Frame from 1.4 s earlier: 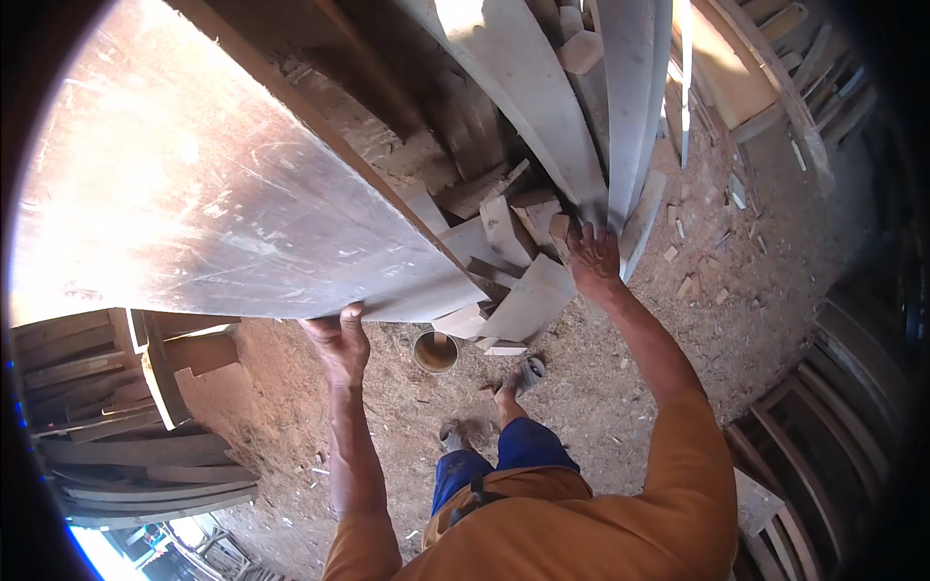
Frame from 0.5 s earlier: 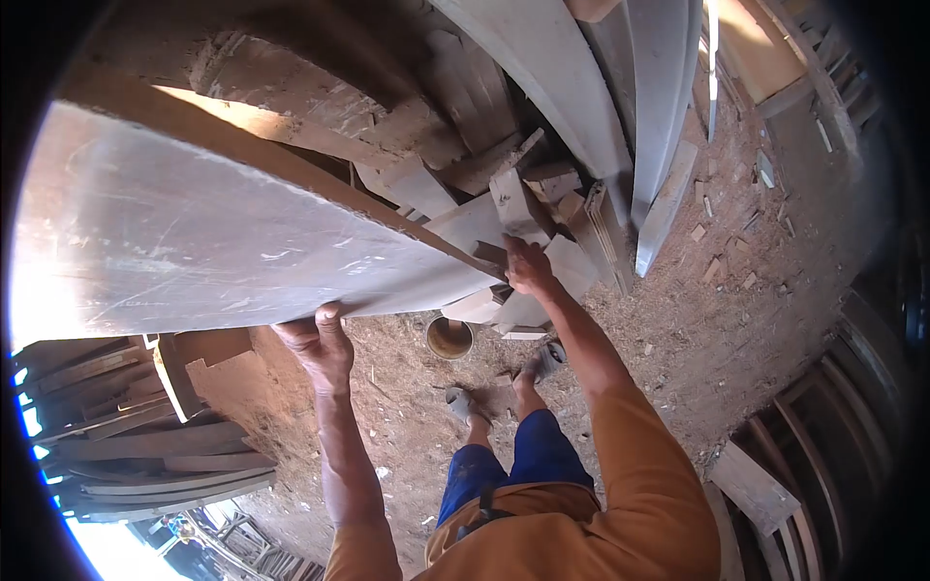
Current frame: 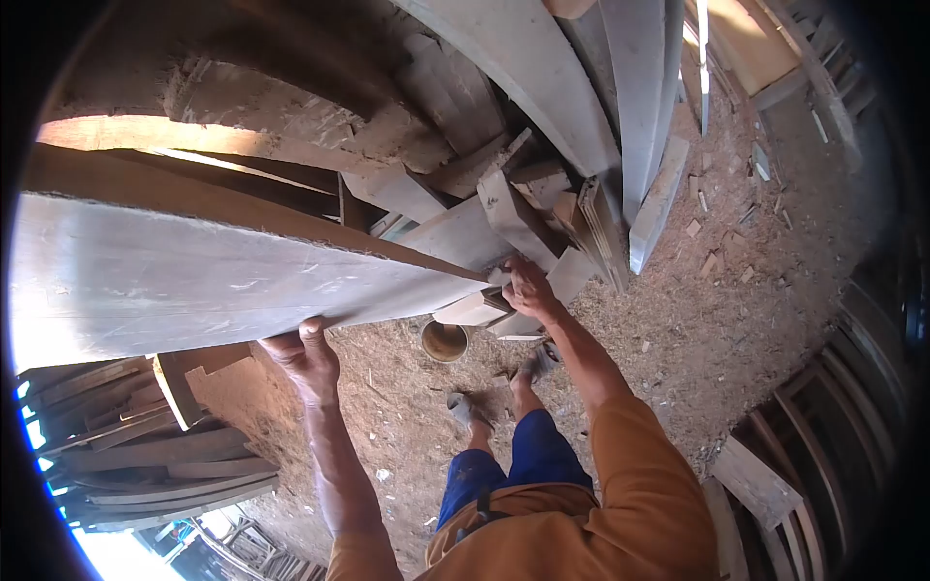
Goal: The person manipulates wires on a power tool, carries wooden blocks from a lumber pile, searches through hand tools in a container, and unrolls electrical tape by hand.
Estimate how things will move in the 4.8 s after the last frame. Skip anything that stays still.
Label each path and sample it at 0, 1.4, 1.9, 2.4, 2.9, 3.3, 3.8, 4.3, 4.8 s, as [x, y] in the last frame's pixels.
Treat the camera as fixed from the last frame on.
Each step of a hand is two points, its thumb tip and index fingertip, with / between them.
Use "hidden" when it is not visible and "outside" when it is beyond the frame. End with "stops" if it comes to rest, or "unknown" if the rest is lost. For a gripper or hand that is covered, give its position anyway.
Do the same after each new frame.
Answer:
large wide scuffed plank: [218, 269] [186, 266] [179, 261] [172, 248] [200, 275] [248, 291] stops
flat pale board offcut: [564, 279] [617, 294] stops
long brown wooden block: [513, 216] [499, 200] [524, 266] [533, 300] [537, 316] [539, 322] [539, 354] [492, 417] [473, 434]
left hand: [309, 320]/[264, 298] [310, 322]/[265, 296] [312, 321]/[264, 298] [312, 319]/[265, 294] [308, 350]/[276, 328] [490, 364]/[506, 368] [517, 380]/[535, 378] [467, 452]/[485, 448] [449, 465]/[471, 460]
right hand: [505, 285]/[509, 270] [495, 193]/[500, 163] [486, 258]/[487, 242] [512, 354]/[526, 315] [521, 370]/[540, 339] [531, 372]/[552, 347] [521, 421]/[547, 400] [531, 301]/[543, 277] [561, 233]/[554, 216]

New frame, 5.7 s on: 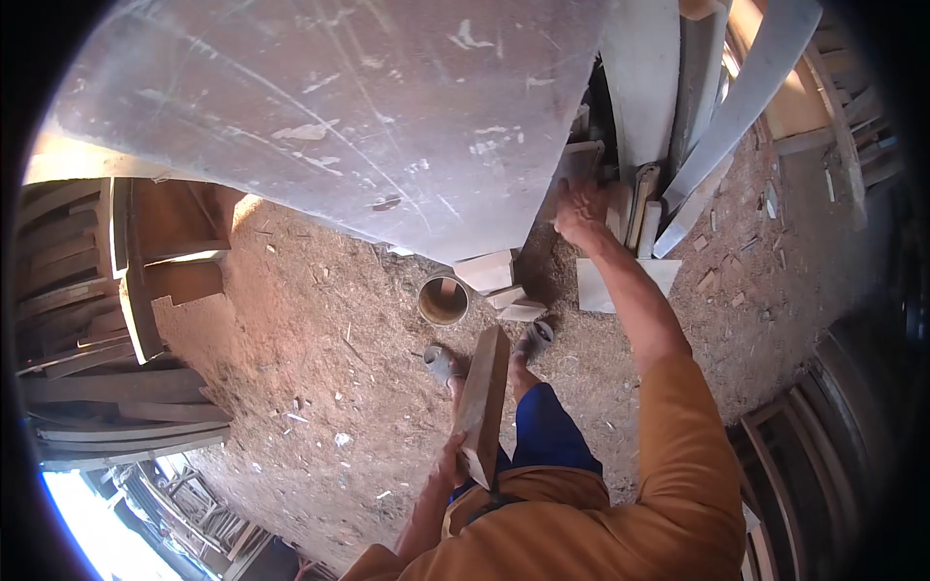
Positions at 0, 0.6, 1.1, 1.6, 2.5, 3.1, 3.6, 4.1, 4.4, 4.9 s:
long brown wooden block: [482, 402] [464, 407] [453, 416] [418, 439] [277, 434] [231, 386] [156, 302] [126, 208] [136, 162] [130, 88]
wide pale wooden block: [575, 189] [558, 239] [550, 255] [552, 304] [470, 403] [331, 301] [268, 213] [274, 169] [268, 148] [205, 70]
left hand: [461, 435]/[478, 432] [451, 438]/[468, 435] [434, 447]/[454, 438] [400, 467]/[421, 455] [270, 450]/[287, 445] [225, 404]/[235, 396] [152, 326]/[159, 315] [121, 221]/[124, 220] [130, 173]/[135, 169] [121, 101]/[129, 94]
right hand: [566, 204]/[568, 188] [557, 256]/[542, 223] [558, 273]/[539, 240] [578, 345]/[585, 298] [445, 457]/[472, 412] [289, 327]/[298, 309] [227, 215]/[242, 195] [242, 158]/[250, 149] [233, 135]/[248, 123] [177, 55]/[190, 47]

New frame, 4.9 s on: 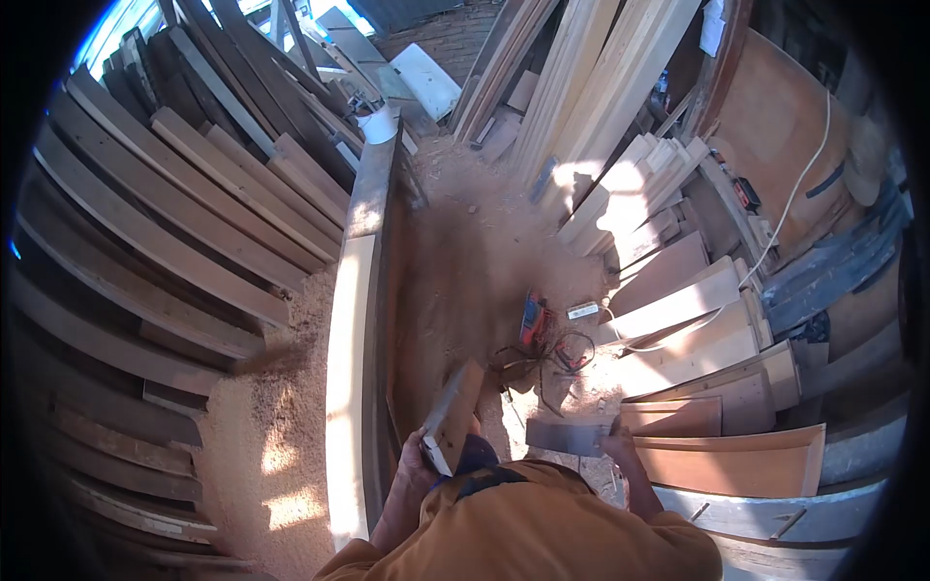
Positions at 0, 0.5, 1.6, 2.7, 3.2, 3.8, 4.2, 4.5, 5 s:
long brown wooden block: [453, 415] [430, 264] [474, 137] [504, 132] [505, 140] [503, 149] [503, 153] [498, 163] [494, 170]
wide pale wooden block: [567, 437] [543, 279] [536, 196] [512, 202] [520, 210] [525, 198] [530, 204] [539, 199] [545, 198]
left hand: [425, 429]/[448, 425] [407, 267]/[425, 278] [460, 136]/[471, 144] [489, 122]/[493, 131] [494, 127]/[496, 137] [498, 138]/[497, 147] [497, 142]/[497, 153] [489, 150]/[489, 160] [487, 159]/[485, 168]
right hand: [597, 439]/[608, 432] [563, 277]/[567, 283] [544, 188]/[549, 195] [510, 196]/[508, 205] [510, 204]/[516, 216] [518, 190]/[518, 200] [526, 197]/[527, 211] [532, 194]/[534, 205] [551, 201]/[554, 209]

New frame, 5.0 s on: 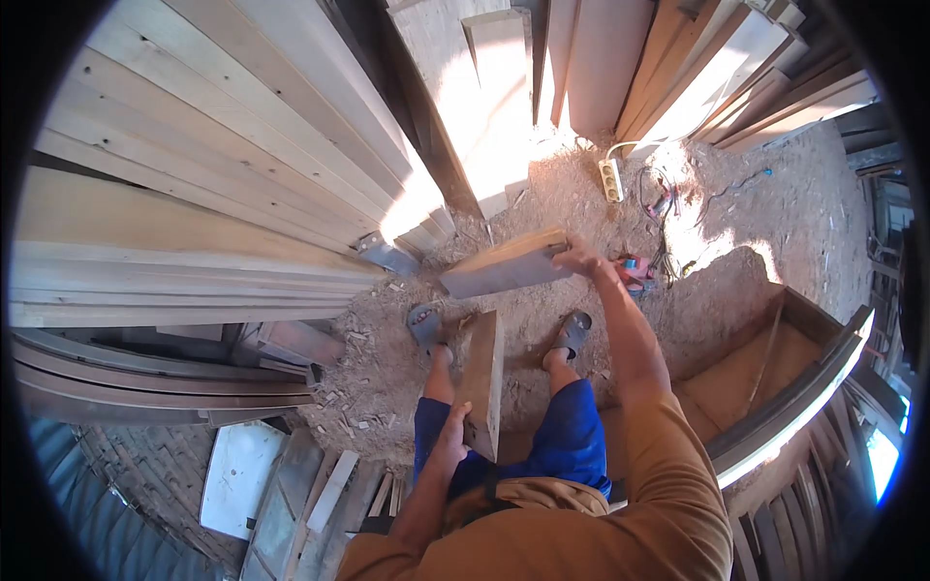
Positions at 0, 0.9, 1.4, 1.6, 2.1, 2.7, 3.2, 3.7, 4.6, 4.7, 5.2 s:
long brown wooden block: [481, 383] [492, 382] [530, 351] [526, 351] [520, 343] [509, 343] stops
wide pale wooden block: [506, 264] [543, 232] [543, 232] [543, 232] [543, 232] [543, 232] [543, 232] [543, 232] hidden hidden hidden
left hand: [467, 405]/[474, 398] [483, 408]/[476, 391] [491, 401]/[484, 382] [465, 387]/[460, 369] [425, 377]/[420, 361] [447, 399]/[434, 384] [387, 411]/[391, 402] [358, 441]/[367, 442] [426, 559]/[435, 550] [439, 576]/[461, 567] outside
right hand: [555, 262]/[554, 251] [510, 347]/[514, 358] [530, 342]/[539, 352] [522, 348]/[544, 358] [516, 349]/[525, 354] [569, 396]/[570, 396] [549, 366]/[555, 374] [385, 337]/[396, 337] [284, 398]/[290, 393] [284, 424]/[290, 420] [334, 532]/[337, 522]

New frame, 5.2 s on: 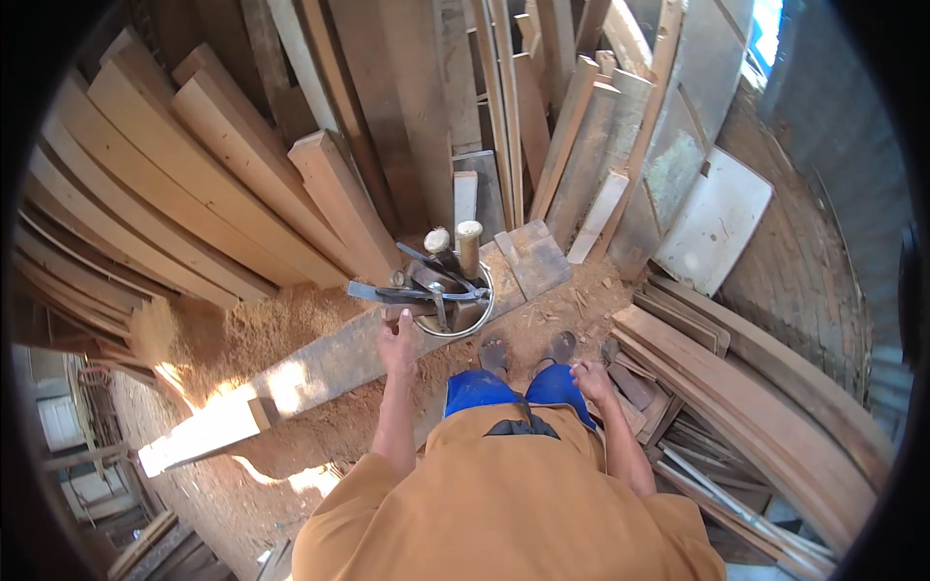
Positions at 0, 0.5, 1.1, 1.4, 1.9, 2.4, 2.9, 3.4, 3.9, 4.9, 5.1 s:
metal pincers: [439, 305] [439, 305] [439, 305] [455, 296] [456, 236] [497, 271] [531, 284] [499, 281] stops
shiny metal wrench: hidden hidden hidden hidden [459, 295] [459, 295] [459, 295] [459, 295] [462, 297] [406, 314] [398, 317]
left hand: [407, 313]/[404, 307] [410, 322]/[402, 316] [412, 313]/[407, 308] [417, 332]/[410, 333] [400, 297]/[390, 287] [512, 325]/[525, 329] [412, 338]/[406, 333] [421, 339]/[411, 335] [472, 301]/[465, 289] [418, 315]/[406, 297] [416, 318]/[405, 310]
right hand: [575, 364]/[572, 364] [508, 284]/[505, 264] [487, 288]/[486, 258] [475, 301]/[475, 281] [487, 237]/[483, 228] [508, 235]/[494, 230] [526, 281]/[521, 273] [509, 291]/[504, 266] [503, 261]/[495, 237] [435, 287]/[429, 263] [453, 268]/[448, 243]

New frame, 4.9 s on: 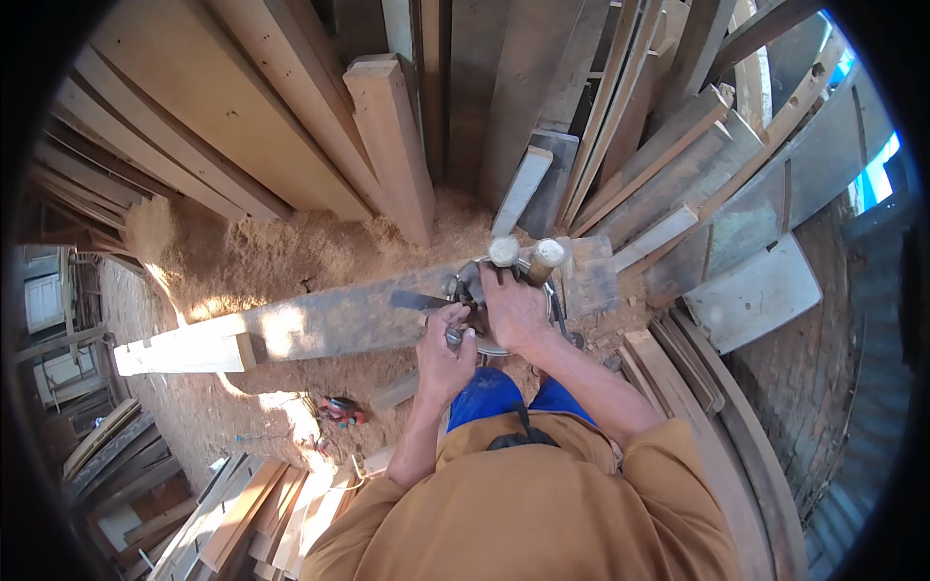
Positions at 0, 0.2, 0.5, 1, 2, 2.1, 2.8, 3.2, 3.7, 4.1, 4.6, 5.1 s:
thick wooden marking gauge block: [484, 286] [510, 286] [575, 281] [504, 372] [480, 389] [478, 390] [478, 390] [476, 387] [492, 386] [467, 386] [371, 411] [349, 399]
slim wooden marking gauge with stem: hidden [511, 322] [511, 322] [511, 322] [504, 324] [501, 325] [506, 330] [506, 330] [506, 328] [485, 333] [393, 391] [366, 374]
thin dark pencil: hidden hidden hidden hidden hidden hidden hidden [541, 351] [536, 334] [530, 317] [565, 311] [538, 316]
left hand: [466, 333]/[457, 309] [463, 339]/[453, 326] [460, 337]/[449, 320] [509, 398]/[487, 340] [482, 406]/[483, 378] [481, 407]/[482, 379] [482, 403]/[485, 377] [481, 403]/[483, 376] [496, 406]/[495, 374] [471, 409]/[468, 373] [351, 420]/[368, 388] [330, 400]/[335, 376]
right hand: [493, 307]/[494, 276] [531, 310]/[534, 277] [597, 302]/[602, 270] [519, 388]/[518, 357] [524, 332]/[521, 315] [525, 333]/[522, 313] [522, 348]/[516, 309] [565, 360]/[551, 336] [524, 335]/[520, 320] [512, 347]/[510, 324] [547, 323]/[541, 315] [545, 323]/[550, 312]

